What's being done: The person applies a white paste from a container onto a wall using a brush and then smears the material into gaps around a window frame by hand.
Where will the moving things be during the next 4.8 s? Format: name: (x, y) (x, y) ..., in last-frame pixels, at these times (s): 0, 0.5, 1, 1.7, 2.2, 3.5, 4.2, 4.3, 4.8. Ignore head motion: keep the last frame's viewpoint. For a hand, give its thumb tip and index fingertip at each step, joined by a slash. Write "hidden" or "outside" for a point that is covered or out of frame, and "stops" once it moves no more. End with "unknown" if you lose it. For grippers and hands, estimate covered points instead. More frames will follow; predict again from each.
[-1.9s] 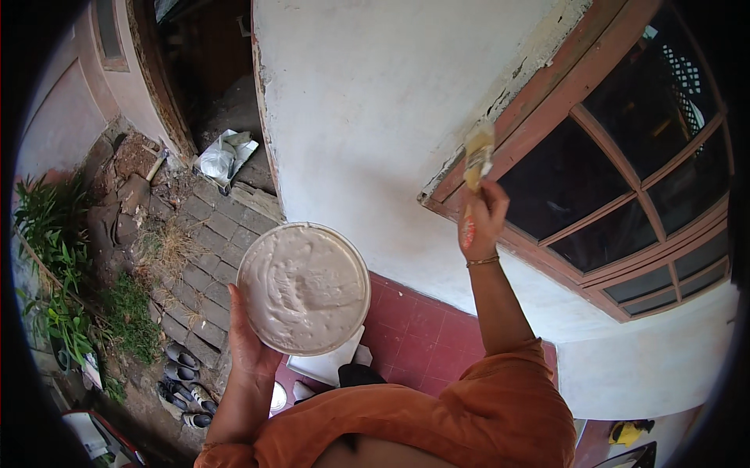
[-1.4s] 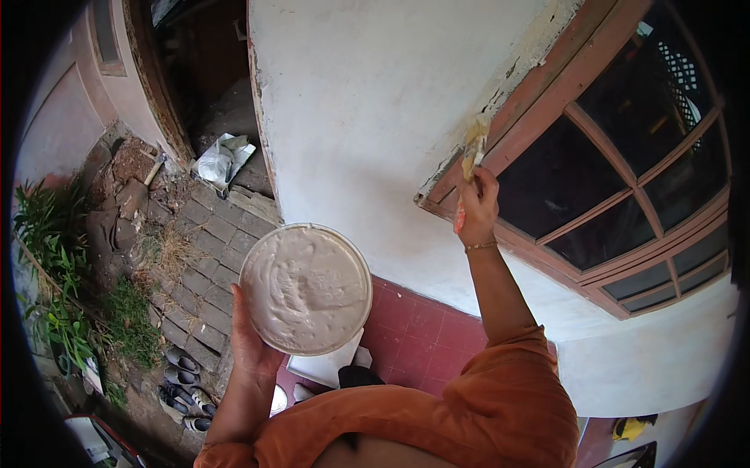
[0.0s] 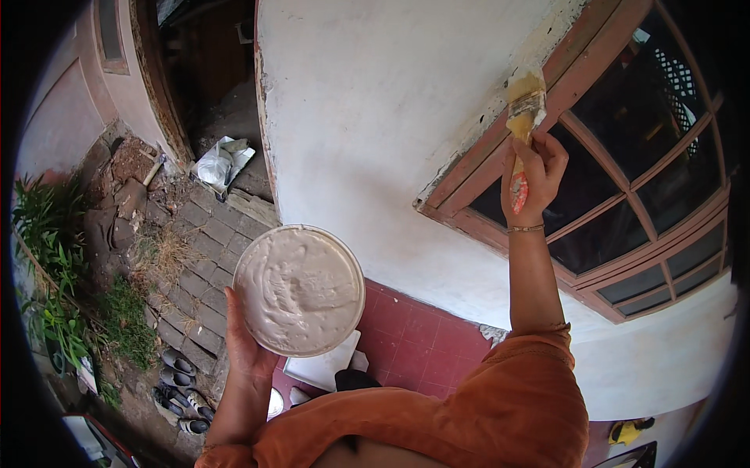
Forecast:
round container of white paste: (299, 290) (297, 292) (297, 290) (297, 287) (295, 282) (283, 291) (308, 316) (309, 321) (302, 336)
paintbrush with yellow, red-tipped handle: (523, 131) (456, 188) (456, 172) (457, 188) (470, 172) (507, 211) (474, 316) (449, 325) (408, 298)
right hand: (505, 144)/(511, 138) (450, 210)/(449, 201) (451, 191)/(449, 182) (453, 207)/(451, 201) (466, 192)/(464, 184) (504, 220)/(509, 215) (535, 330)/(528, 280) (494, 349)/(491, 301) (478, 305)/(459, 261)

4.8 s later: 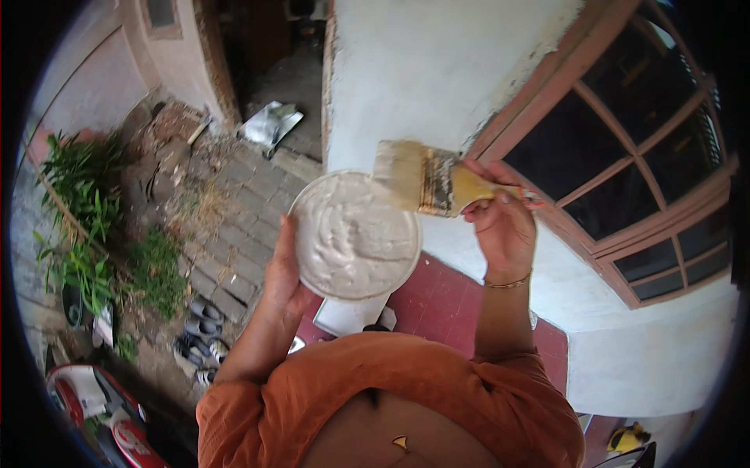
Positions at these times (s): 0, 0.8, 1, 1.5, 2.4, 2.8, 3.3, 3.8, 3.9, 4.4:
round container of white paste: (355, 235) (359, 241) (362, 229) (396, 195) (428, 185) (431, 185) (425, 181) (413, 170) stops
paintbrush with yellow, red-tipped handle: (455, 184) (494, 174) (491, 170) (454, 148) (447, 137) (437, 142) (430, 150) (417, 136) (415, 135) (410, 135)
left hand: (285, 212)/(326, 204) (291, 204)/(332, 205) (293, 197)/(334, 197) (330, 173)/(363, 173) (382, 161)/(393, 166) (381, 156)/(395, 163) (387, 157)/(395, 161) (384, 156)/(387, 155) (387, 157)/(388, 154) (380, 159)/(380, 157)
right hand: (509, 189)/(492, 156) (533, 172)/(520, 150) (523, 166)/(520, 159) (498, 141)/(487, 133) (468, 102)/(455, 102) (463, 114)/(455, 116) (457, 131)/(447, 134) (445, 183)/(445, 156) (441, 185)/(440, 155) (455, 180)/(439, 175)

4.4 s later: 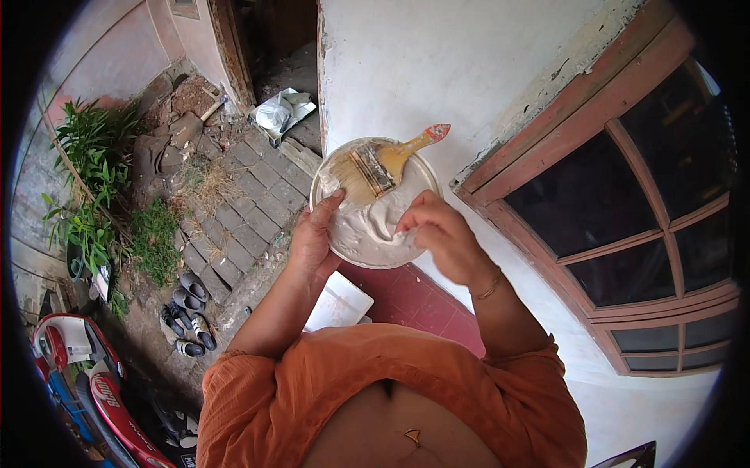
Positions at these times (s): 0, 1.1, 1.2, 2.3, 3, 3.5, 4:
round container of white paste: (376, 204) (341, 201) (341, 202) (334, 203) (331, 204) (333, 204) hidden
paintbrush with yellow, red-tipped handle: (384, 164) (339, 160) (339, 161) (330, 161) (328, 161) (332, 161) hidden
left hand: (339, 191)/(347, 184) (297, 198)/(313, 183) (297, 198)/(313, 183) (287, 204)/(301, 189) stops

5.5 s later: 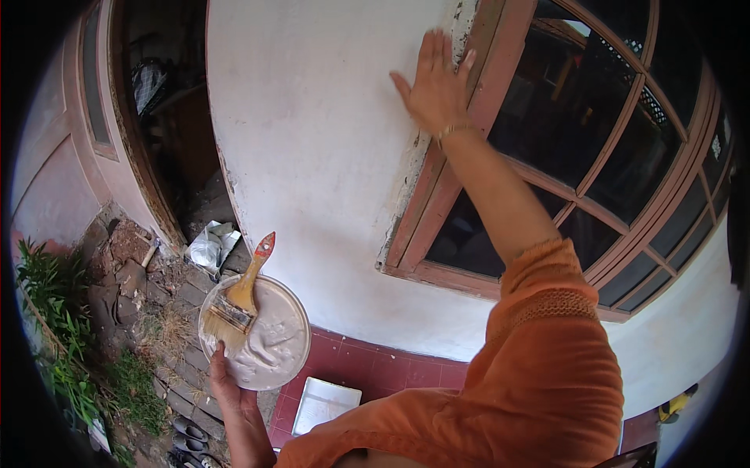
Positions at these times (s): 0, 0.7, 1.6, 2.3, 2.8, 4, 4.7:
right hand: (396, 69)/(433, 31) (402, 107)/(430, 63) (425, 60)/(448, 20) (427, 35)/(459, 5) (423, 77)/(458, 45) (416, 51)/(456, 16) (412, 39)/outside

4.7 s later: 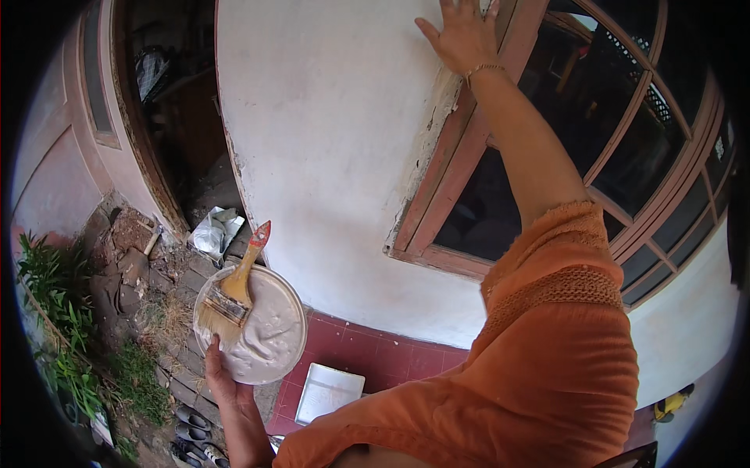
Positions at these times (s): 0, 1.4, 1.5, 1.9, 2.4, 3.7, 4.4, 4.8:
round container of white paste: (250, 324) (261, 326) (259, 326) (252, 323) (267, 324) hidden (257, 337) (246, 342)
paintbrush with yellow, red-tipped handle: (234, 288) (249, 288) (246, 289) (242, 287) (261, 287) hidden (246, 307) (235, 312)
left hand: (211, 337)/(221, 320) (221, 332)/(231, 321) (221, 334)/(230, 321) (223, 331)/(228, 319) (234, 325)/(241, 313) unknown
right hand: (424, 18)/outside (324, 325)/(309, 288) (315, 349)/(302, 309) (278, 370)/(284, 328) (336, 318)/(316, 310) (376, 247)/(392, 214) (371, 258)/(393, 227) (382, 251)/(402, 218)

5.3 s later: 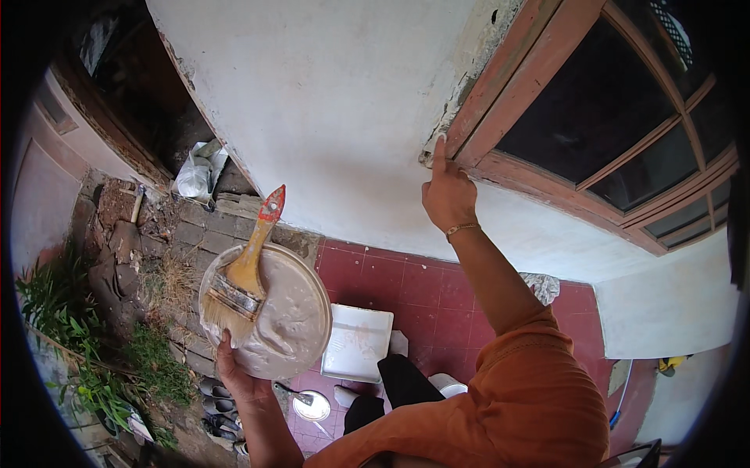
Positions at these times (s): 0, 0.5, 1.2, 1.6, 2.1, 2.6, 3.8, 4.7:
right hand: (431, 180)/(444, 136) (431, 177)/(438, 135) (430, 181)/(438, 140) (446, 132)/(462, 88) (451, 133)/(469, 82) (454, 124)/(470, 66) (468, 67)/(493, 12) (470, 99)/(483, 54)

